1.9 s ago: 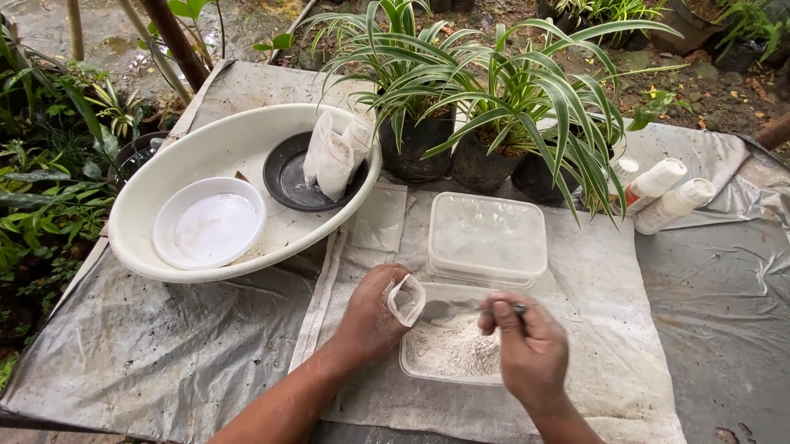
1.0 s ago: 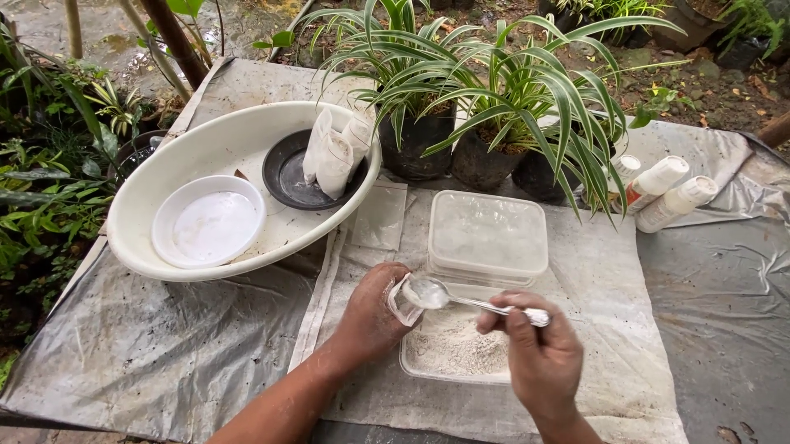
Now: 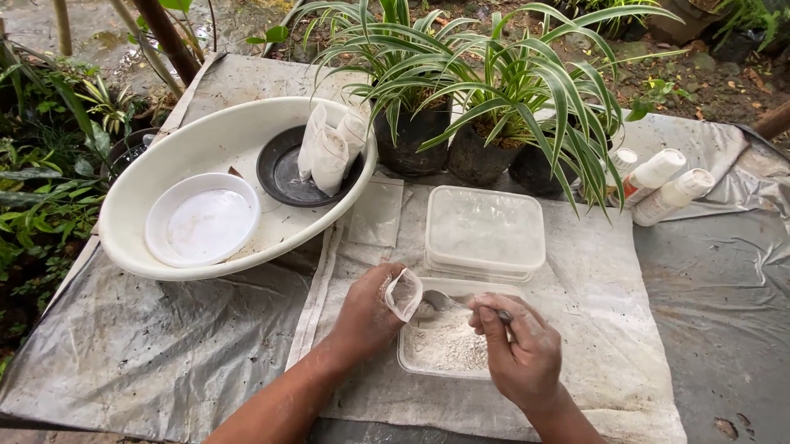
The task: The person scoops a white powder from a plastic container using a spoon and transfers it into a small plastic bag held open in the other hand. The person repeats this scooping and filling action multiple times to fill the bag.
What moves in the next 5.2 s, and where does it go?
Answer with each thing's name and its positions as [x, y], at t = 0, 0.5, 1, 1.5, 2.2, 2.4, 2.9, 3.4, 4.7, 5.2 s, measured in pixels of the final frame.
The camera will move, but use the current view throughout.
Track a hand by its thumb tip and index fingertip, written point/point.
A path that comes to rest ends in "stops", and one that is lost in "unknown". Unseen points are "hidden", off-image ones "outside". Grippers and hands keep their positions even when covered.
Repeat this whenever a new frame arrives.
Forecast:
metal spoon: [459, 306] [495, 308] [441, 322] [448, 317] [507, 299] [473, 304] [498, 299] [469, 304] [456, 308] [472, 303]
right hand: [482, 315]/[478, 300] [531, 321]/[528, 316] [452, 350]/[446, 335] [467, 328]/[458, 316] [562, 292]/[553, 285] [523, 325]/[510, 309] [544, 304]/[536, 293] [494, 300]/[485, 290] [483, 303]/[470, 299] [513, 319]/[502, 309]

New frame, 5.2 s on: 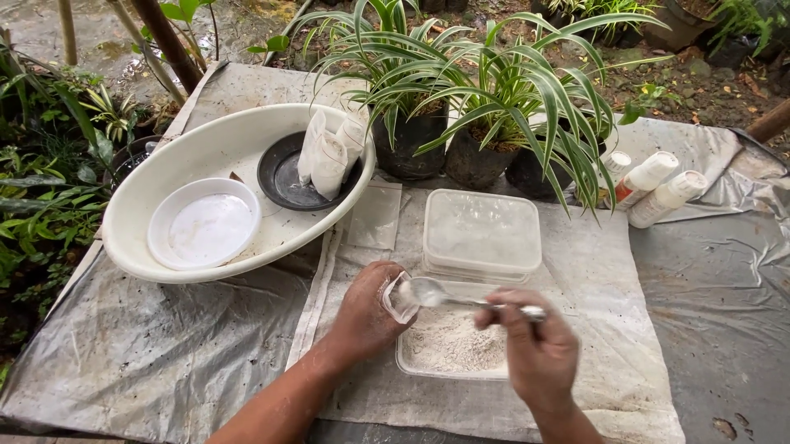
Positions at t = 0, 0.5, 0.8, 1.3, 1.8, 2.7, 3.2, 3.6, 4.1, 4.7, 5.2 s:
metal spoon: [467, 302] [497, 296] [474, 301] [456, 308] [475, 300] [451, 315] [482, 304] [508, 298] [440, 310] [452, 313] [485, 301]
right hand: [507, 317]/[496, 308] [548, 302]/[538, 293] [510, 296]/[498, 288] [482, 300]/[469, 294] [523, 315]/[517, 301] [477, 306]/[463, 303] [515, 294]/[506, 283] [561, 288]/[551, 282] [468, 335]/[456, 329] [473, 309]/[460, 303] [525, 290]/[517, 280]

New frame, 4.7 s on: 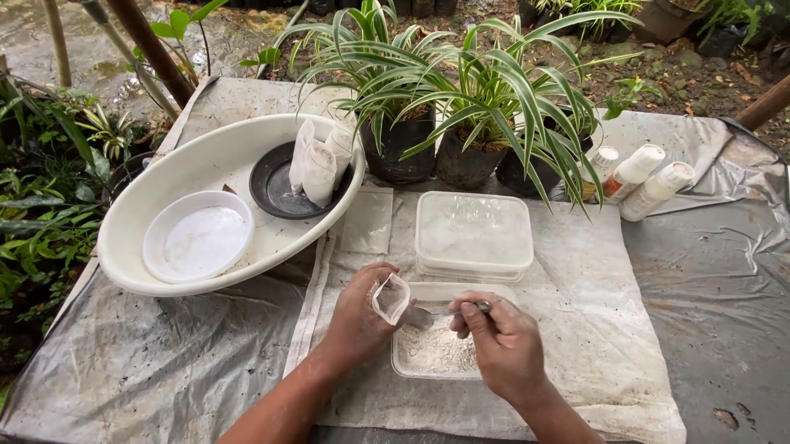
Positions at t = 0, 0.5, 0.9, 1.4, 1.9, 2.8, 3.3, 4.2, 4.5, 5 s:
metal spoon: [444, 314] [478, 301] [430, 306] [445, 316] [489, 298] [479, 300] [474, 305] [469, 307] [476, 295] [487, 299]
right hand: [465, 309]/[453, 304] [517, 288]/[508, 279] [461, 331]/[449, 323] [467, 313]/[455, 306] [532, 282]/[524, 276] [517, 300]/[506, 293] [502, 299]/[490, 294] [501, 295]/[489, 289] [523, 297]/[513, 291] [527, 304]/[520, 296]

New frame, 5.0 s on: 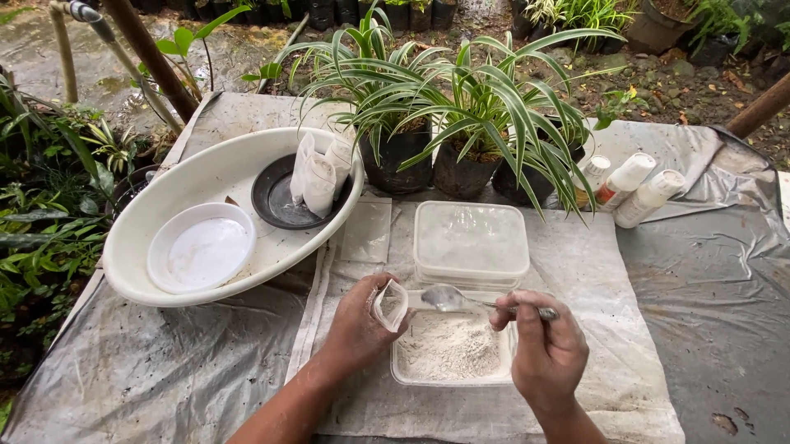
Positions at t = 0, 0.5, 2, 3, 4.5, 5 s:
metal spoon: [484, 305] [445, 323] [469, 308] [481, 303] [470, 312] [478, 310]
small clear plastic bag: [390, 307] [392, 308] [390, 306] [392, 307] [376, 310] [366, 295]
left hand: [411, 315]/[399, 284] [413, 317]/[401, 287] [412, 317]/[398, 287] [412, 320]/[401, 286] [372, 293]/[384, 288] [350, 279]/[353, 285]
right hand: [523, 309]/[516, 302] [468, 312]/[454, 315] [502, 307]/[492, 296] [528, 293]/[517, 288] [471, 307]/[484, 284] [371, 315]/[375, 305]

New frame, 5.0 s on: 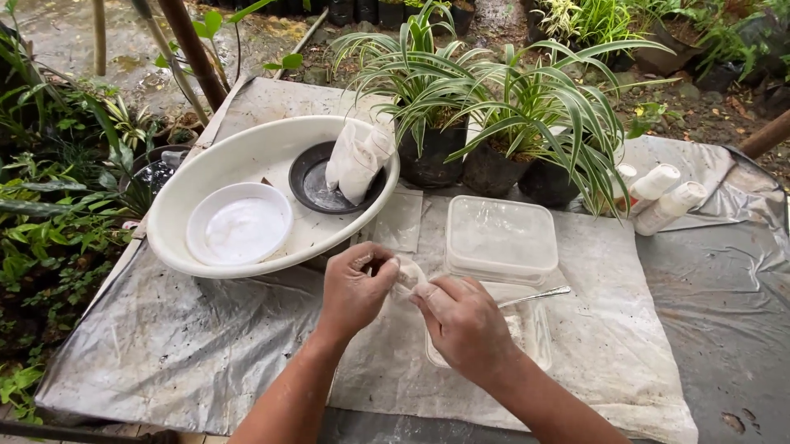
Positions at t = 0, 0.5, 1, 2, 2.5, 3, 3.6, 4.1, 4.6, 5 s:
metal spoon: [518, 300] [518, 300] [518, 300] [513, 300] [507, 289] [483, 294] [522, 287] [457, 293] [485, 298] [499, 295]
small clear plastic bag: [409, 279] [406, 289] [416, 284] [421, 291] stops
left hand: [393, 263]/[396, 269] [394, 271]/[392, 285] [400, 303]/[405, 245] [444, 299]/[433, 277] [446, 303]/[436, 276] [447, 304]/[437, 278] [450, 308]/[438, 279] [454, 307]/[441, 283] [451, 312]/[437, 287] [448, 316]/[438, 287]
right hand: [413, 299]/[416, 289] [413, 307]/[427, 312] [425, 299]/[432, 309] [547, 284]/[558, 276] [524, 283]/[515, 283] [496, 288]/[491, 285] [554, 276]/[555, 264] [476, 314]/[466, 305] [502, 293]/[493, 289] [520, 285]/[513, 278]

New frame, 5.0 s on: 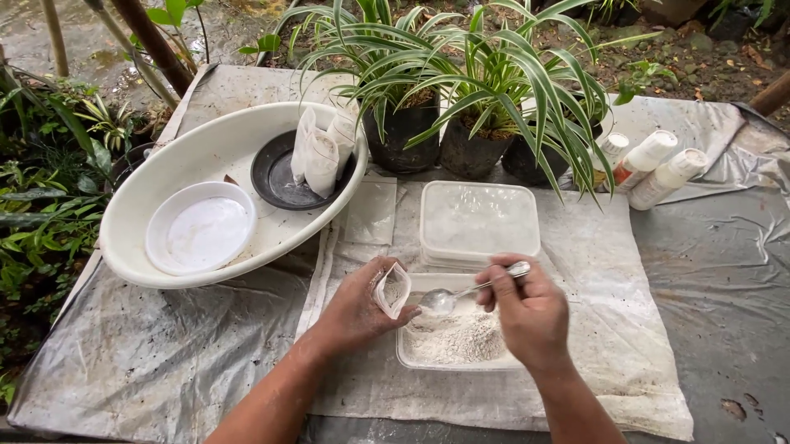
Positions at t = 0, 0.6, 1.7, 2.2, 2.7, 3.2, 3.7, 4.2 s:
metal spoon: [470, 290] [433, 303] [483, 283] [481, 287] [444, 303] [442, 296] [430, 298] [423, 303]
right hand: [495, 277]/[489, 269] [469, 319]/[458, 310] [526, 272]/[524, 263] [518, 299]/[513, 290] [467, 286]/[452, 294] [479, 310]/[468, 300] [462, 319]/[448, 314] [452, 324]/[438, 321]

